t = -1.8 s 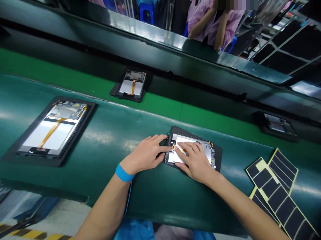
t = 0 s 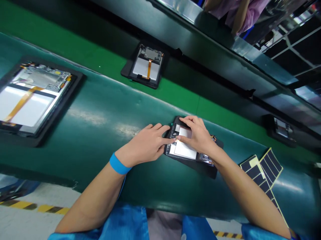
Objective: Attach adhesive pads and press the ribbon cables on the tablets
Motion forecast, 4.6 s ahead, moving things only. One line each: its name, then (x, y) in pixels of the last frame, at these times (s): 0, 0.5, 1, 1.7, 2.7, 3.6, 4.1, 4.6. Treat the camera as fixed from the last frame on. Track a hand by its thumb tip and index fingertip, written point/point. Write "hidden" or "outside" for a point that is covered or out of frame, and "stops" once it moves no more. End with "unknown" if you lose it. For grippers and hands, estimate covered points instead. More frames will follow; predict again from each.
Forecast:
open tablet on black foam mat: (192, 146) (191, 144) (191, 144) (193, 144) (194, 144) (193, 143) (190, 143) (232, 106)
left hand: (164, 143)/(176, 140) (164, 143)/(176, 141) (164, 142)/(172, 146) (165, 136)/(174, 132) (161, 137)/(172, 136) (164, 144)/(176, 143) (167, 143)/(177, 134) (167, 136)/(175, 127)
right hand: (178, 135)/(178, 118) (178, 135)/(178, 120) (182, 132)/(180, 131) (190, 138)/(187, 134) (179, 139)/(179, 143) (180, 131)/(185, 120) (178, 164)/(176, 145) (202, 114)/(203, 108)

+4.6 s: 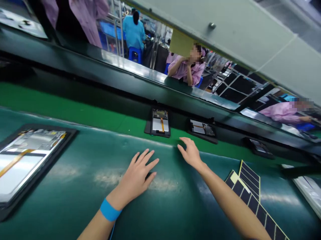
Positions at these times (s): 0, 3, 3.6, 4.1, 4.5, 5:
open tablet on black foam mat: (160, 122) (166, 181) (173, 178) stops
left hand: (153, 170)/(159, 160) (158, 166)/(156, 165) (148, 171)/(149, 174) (149, 175)/(150, 178) (147, 179)/(157, 178) (147, 179)/(156, 178)
right hand: (179, 144)/(179, 139) outside/(148, 236) (160, 186)/(157, 180) (158, 189)/(157, 176) stops

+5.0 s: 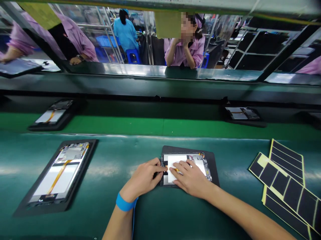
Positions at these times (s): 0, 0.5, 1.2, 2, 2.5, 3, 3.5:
left hand: (160, 172)/(170, 170) (159, 173)/(169, 170) (158, 172)/(167, 171) (163, 165)/(164, 150) (165, 166)/(165, 149) stops

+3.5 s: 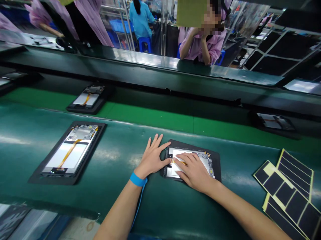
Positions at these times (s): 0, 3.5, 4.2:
yellow sheets of black adhesive pads: (288, 194) (283, 191) (272, 191)
left hand: (169, 159)/(170, 143) (163, 150)/(164, 141) (165, 150)/(164, 142)
right hand: (177, 171)/(173, 161) (290, 183)/(292, 182) (275, 180)/(269, 171)

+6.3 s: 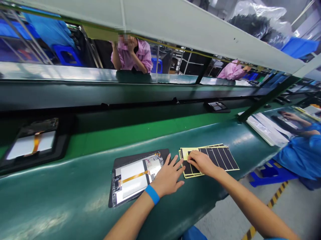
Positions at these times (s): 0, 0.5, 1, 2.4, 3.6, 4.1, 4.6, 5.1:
open tablet on black foam mat: (138, 177) (138, 177) (138, 177) (138, 177) (139, 177) (139, 175) (134, 177) (142, 127)
yellow sheets of black adhesive pads: (209, 160) (209, 161) (208, 161) (199, 163) stops
left hand: (186, 183)/(186, 168) (186, 183)/(186, 168) (185, 183)/(186, 167) (179, 176)/(185, 187) (108, 200)/(116, 187) (115, 202)/(122, 187) (110, 194)/(113, 180) (90, 191)/(88, 171)
right hand: (189, 159)/(190, 162) (190, 160)/(190, 163) (197, 166)/(197, 170) (178, 168)/(178, 172) (122, 181)/(123, 184) (122, 180)/(121, 181) (137, 213)/(123, 188) (146, 135)/(148, 127)

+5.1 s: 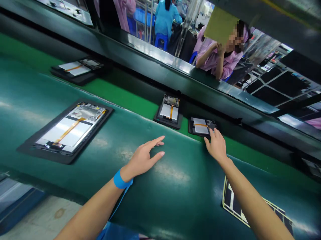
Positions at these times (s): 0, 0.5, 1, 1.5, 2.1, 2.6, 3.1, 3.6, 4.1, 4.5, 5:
open tablet on black foam mat: (203, 127) (216, 126) stops
open tablet on black foam mat: (170, 109) (170, 109) (168, 106) (181, 116) (191, 168) stops
small black adhesive strip: hidden (147, 137) (147, 135) (146, 136) (155, 144) hidden hidden hidden hidden hidden hidden
left hand: (162, 152)/(164, 136) (142, 136)/(154, 126) (152, 137)/(153, 128) (154, 139)/(152, 127) (163, 151)/(161, 135) (163, 158)/(166, 140) (165, 159)/(169, 141) (161, 167)/(172, 159) (162, 171)/(173, 166) stops
right hand: (204, 136)/(207, 130) (191, 119)/(191, 123) (180, 112)/(180, 117) (186, 124)/(187, 126) (165, 224)/(160, 211) (173, 178)/(172, 167) (171, 176)/(173, 163) (172, 178)/(173, 166) (172, 176)/(173, 163) stops

